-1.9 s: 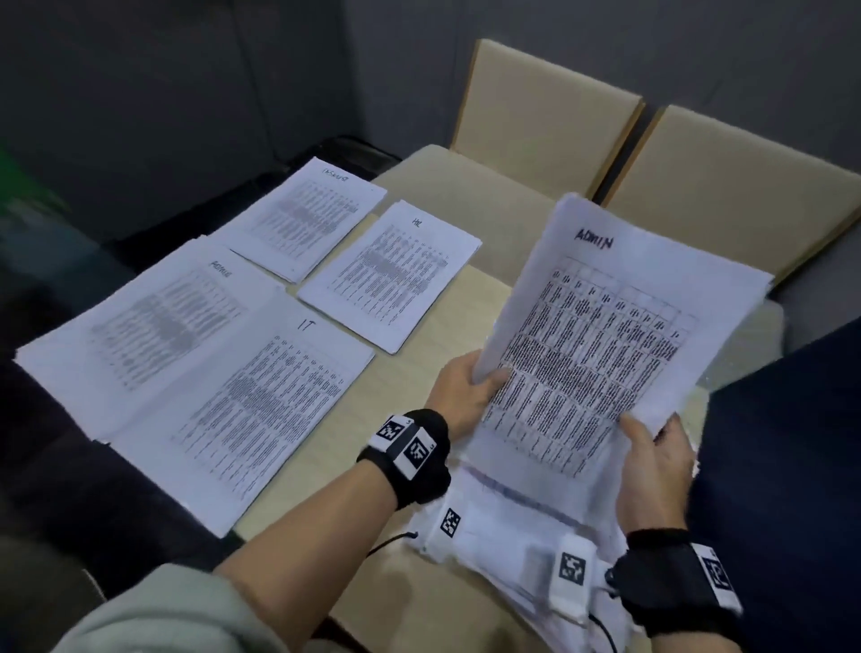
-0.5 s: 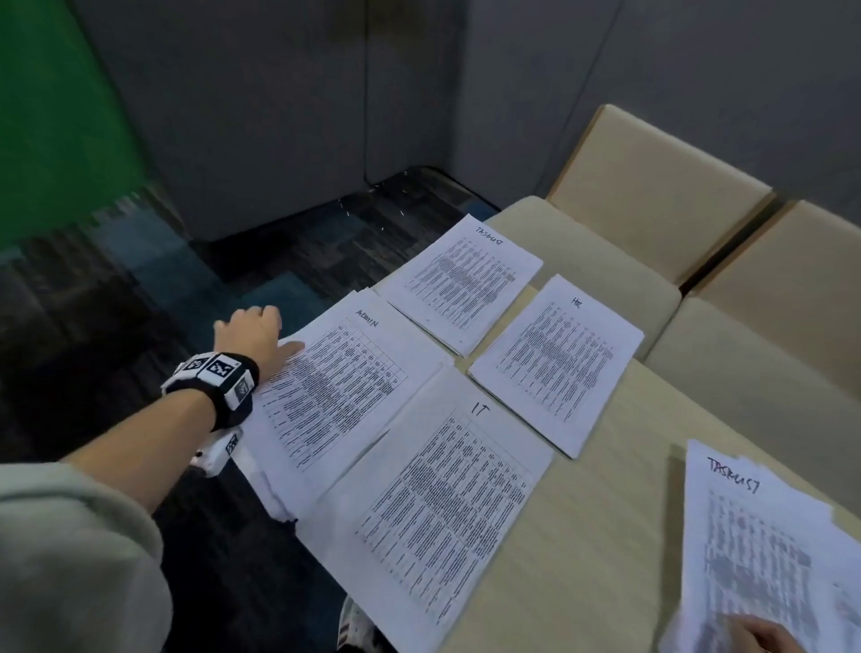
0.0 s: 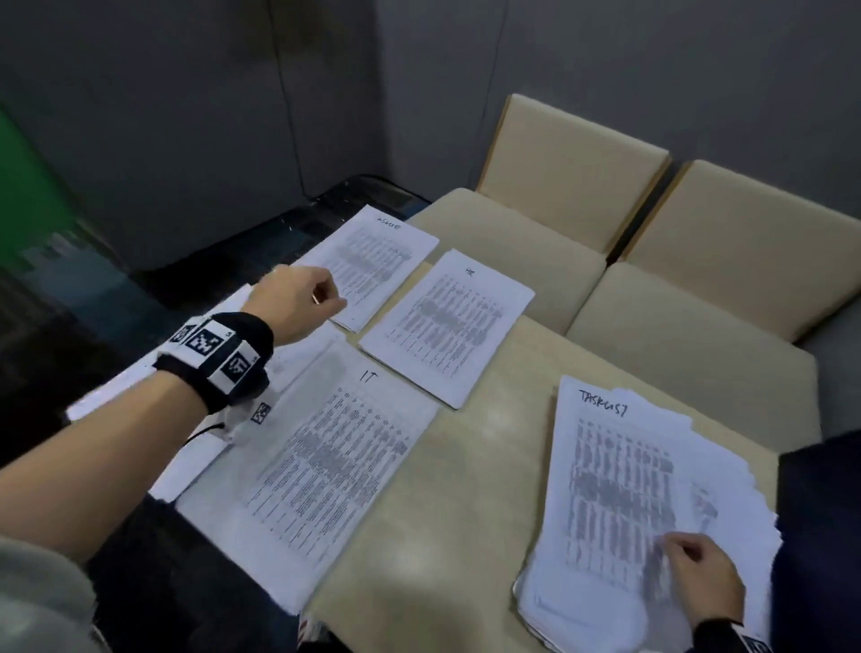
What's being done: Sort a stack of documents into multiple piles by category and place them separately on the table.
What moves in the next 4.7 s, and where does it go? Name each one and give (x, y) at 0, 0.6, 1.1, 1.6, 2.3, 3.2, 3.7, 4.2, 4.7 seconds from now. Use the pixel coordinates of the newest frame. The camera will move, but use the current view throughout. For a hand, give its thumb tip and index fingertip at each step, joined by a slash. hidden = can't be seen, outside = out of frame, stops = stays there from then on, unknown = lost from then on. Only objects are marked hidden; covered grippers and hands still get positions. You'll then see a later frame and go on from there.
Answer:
sheets labeled TASKLIST: (619, 505) (634, 523) (685, 551) (679, 563) (673, 564) (676, 559) (675, 567) (687, 562) (780, 452)
left hand: (345, 301)/(331, 307) (582, 453)/(564, 442) (569, 447)/(548, 458) (613, 479)/(614, 474) (598, 450)/(562, 463) (569, 475)/(562, 482) (592, 482)/(615, 487) (600, 517)/(629, 503) (684, 434)/(665, 421)
right hand: (664, 539)/(664, 540) (689, 517)/(709, 541) (776, 581)/(768, 561) (735, 564)/(743, 561) (739, 570)/(732, 565) (747, 578)/(762, 582) (734, 568)/(748, 571) (764, 565)/(775, 551) (826, 515)/(850, 496)

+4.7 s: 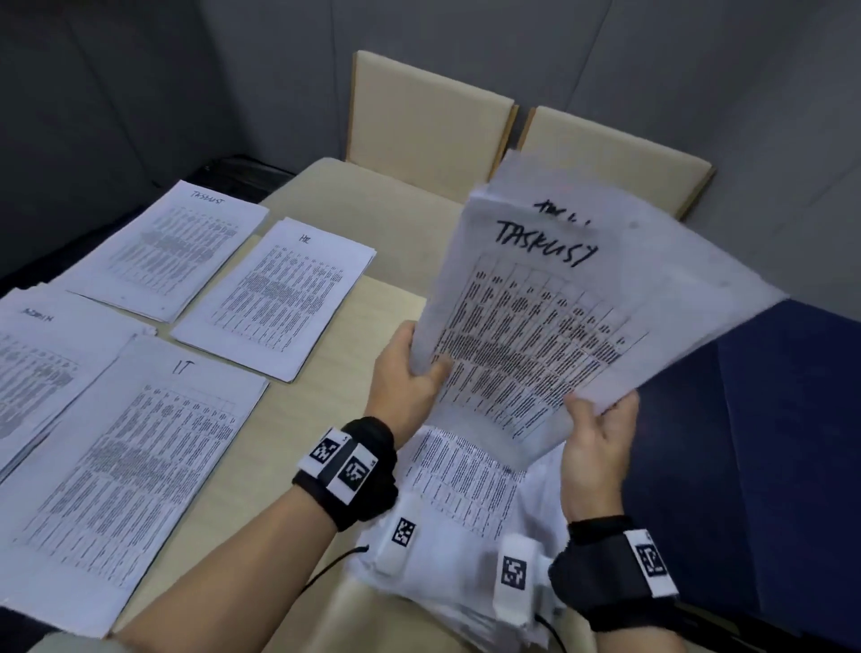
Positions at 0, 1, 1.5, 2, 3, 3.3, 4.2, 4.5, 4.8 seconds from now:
sheets labeled TASKLIST: (531, 353) hidden hidden (157, 256) stops
sheets labeled HR: (460, 482) (460, 482) (460, 482) (460, 482) (453, 449) (498, 481) (463, 472) (443, 483) (434, 482)

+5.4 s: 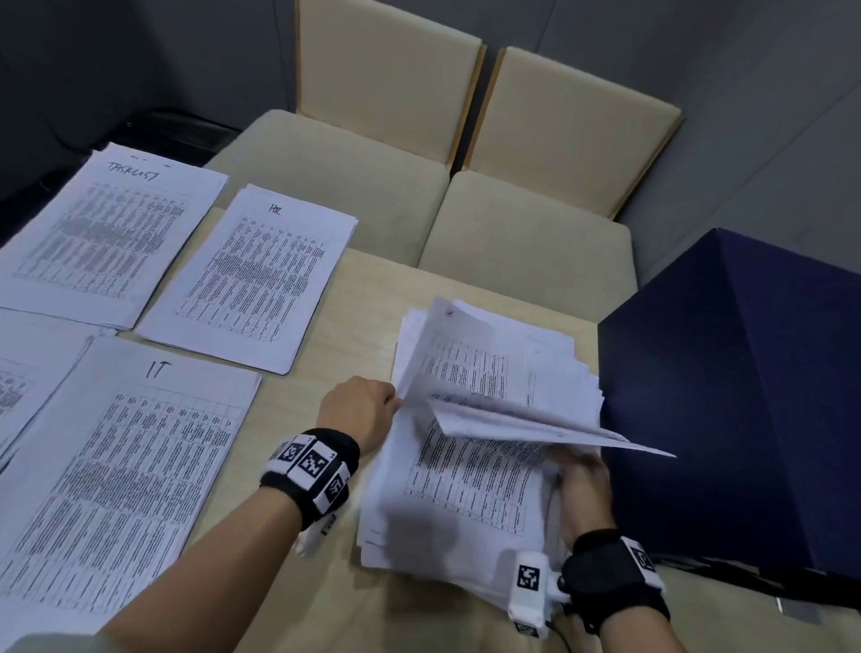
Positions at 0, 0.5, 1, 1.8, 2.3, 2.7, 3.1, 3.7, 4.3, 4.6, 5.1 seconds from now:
sheets labeled HR: (478, 471) (476, 461) (479, 478) (475, 466) (475, 466) (489, 458) (479, 476) (480, 460) (477, 461) (477, 466) (480, 457)
left hand: (398, 392)/(380, 412) (375, 401)/(399, 399) (359, 387)/(360, 394) (381, 400)/(373, 415) (389, 401)/(404, 408) (392, 399)/(383, 411) (392, 393)/(385, 402) (391, 397)/(416, 395) (384, 394)/(373, 406) (401, 412)/(400, 399) (412, 372)/(372, 394)
right hand: (547, 454)/(548, 436) (541, 451)/(545, 435) (549, 460)/(548, 449) (539, 453)/(550, 431) (538, 441)/(543, 431) (546, 457)/(555, 449) (542, 467)/(553, 457) (553, 433)/(548, 422) (550, 455)/(556, 447) (550, 453)/(561, 448) (547, 449)/(551, 442)

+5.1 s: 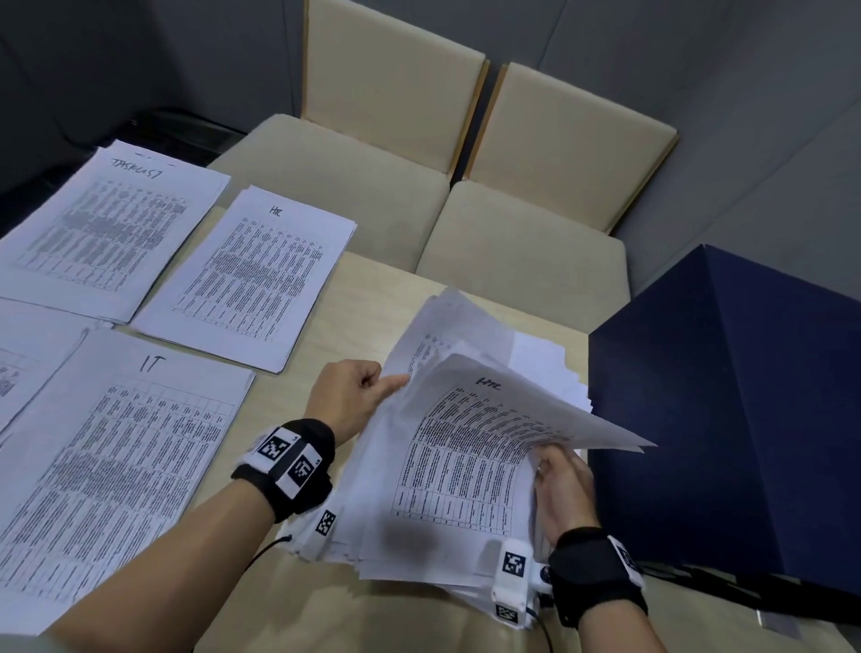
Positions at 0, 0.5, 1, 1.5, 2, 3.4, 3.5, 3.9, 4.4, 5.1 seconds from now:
sheets labeled HR: (468, 460) (463, 469) (465, 466) (466, 469) (468, 459) (610, 320) (563, 371) (535, 366) (288, 260) (256, 270)
left hand: (404, 374)/(364, 394) (370, 373)/(349, 373) (392, 403)/(410, 402) (380, 387)/(360, 409) (398, 382)/(358, 386) (514, 317)/(503, 314) (507, 345)/(486, 324) (477, 360)/(473, 363) (222, 241)/(222, 245) (192, 249)/(200, 243)
right hand: (534, 455)/(538, 447) (532, 455)/(535, 449) (529, 451)/(529, 435) (547, 449)/(549, 436) (534, 451)/(539, 444) (630, 365)/(638, 355) (599, 393)/(619, 377) (580, 391)/(586, 379) (505, 445)/(524, 449) (482, 424)/(538, 454)

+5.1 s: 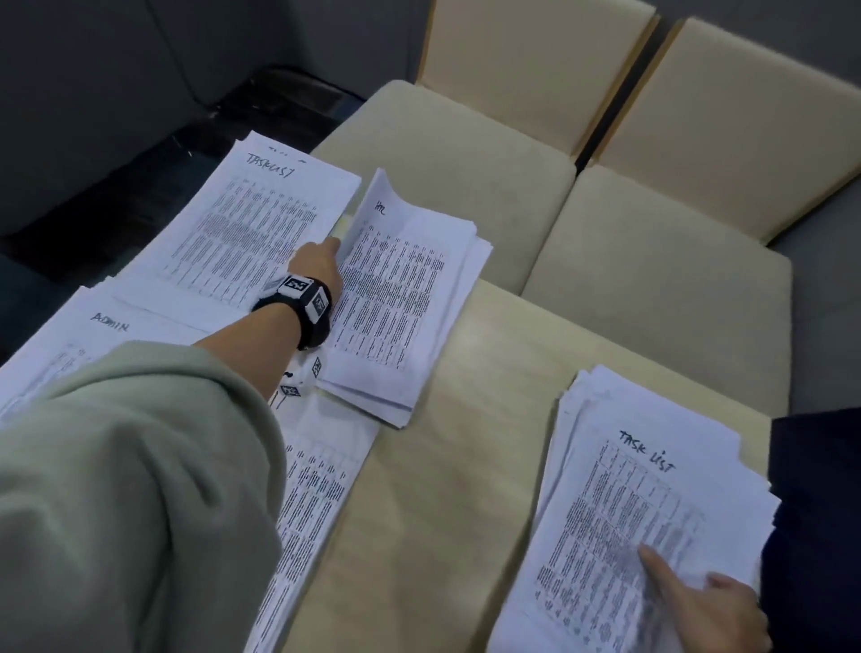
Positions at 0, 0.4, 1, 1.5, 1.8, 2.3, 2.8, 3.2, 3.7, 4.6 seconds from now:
hole-punched sheets labeled TASK LIST: (616, 552) (616, 552) (666, 595) (639, 622) (625, 623) (637, 647) (627, 641) (620, 615) (617, 618) (629, 614)
left hand: (323, 268)/(330, 261) (365, 281)/(322, 247) (577, 515)/(561, 499) (551, 508)/(533, 513) (543, 513)/(559, 524) (571, 519)/(550, 516) (566, 525)/(585, 549) (552, 519)/(542, 513) (547, 503)/(521, 523) (576, 510)/(533, 527)
right hand: (636, 535)/(697, 578) (675, 559)/(700, 571) outside/(747, 648) outside (732, 625)/(726, 596) (759, 625)/(760, 602) (753, 607)/(750, 604) (743, 624)/(775, 603) (730, 628)/(729, 611) (746, 637)/(742, 617)

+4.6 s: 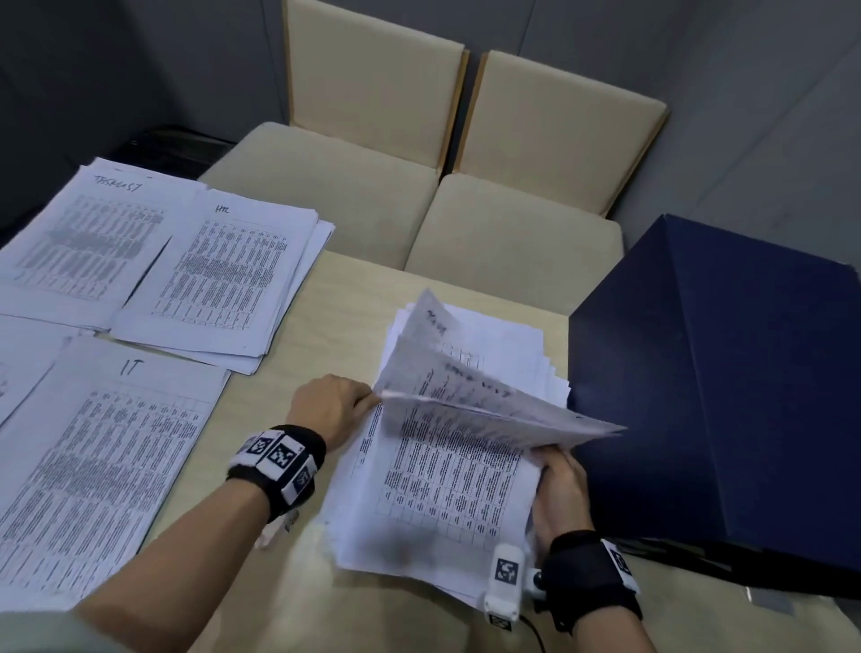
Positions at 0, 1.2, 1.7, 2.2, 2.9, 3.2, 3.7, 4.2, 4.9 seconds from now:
hole-punched sheets labeled TASK LIST: (451, 469) (454, 459) (444, 474) (450, 490) (447, 479) (452, 478) (466, 366) (474, 354) (447, 303)
left hand: (385, 388)/(355, 412) (367, 391)/(358, 403) (367, 398)/(380, 400) (385, 396)/(366, 401) (368, 415)/(385, 421) (356, 411)/(364, 396) (409, 380)/(397, 324) (429, 300)/(419, 276) (363, 344)/(368, 354)
right hand: (526, 453)/(522, 439) (521, 456)/(521, 448) (514, 427)/(510, 418) (526, 444)/(523, 425) (508, 439)/(509, 430) (514, 455)/(517, 435) (546, 363)/(545, 347) (523, 356)/(540, 332) (482, 351)/(488, 329)

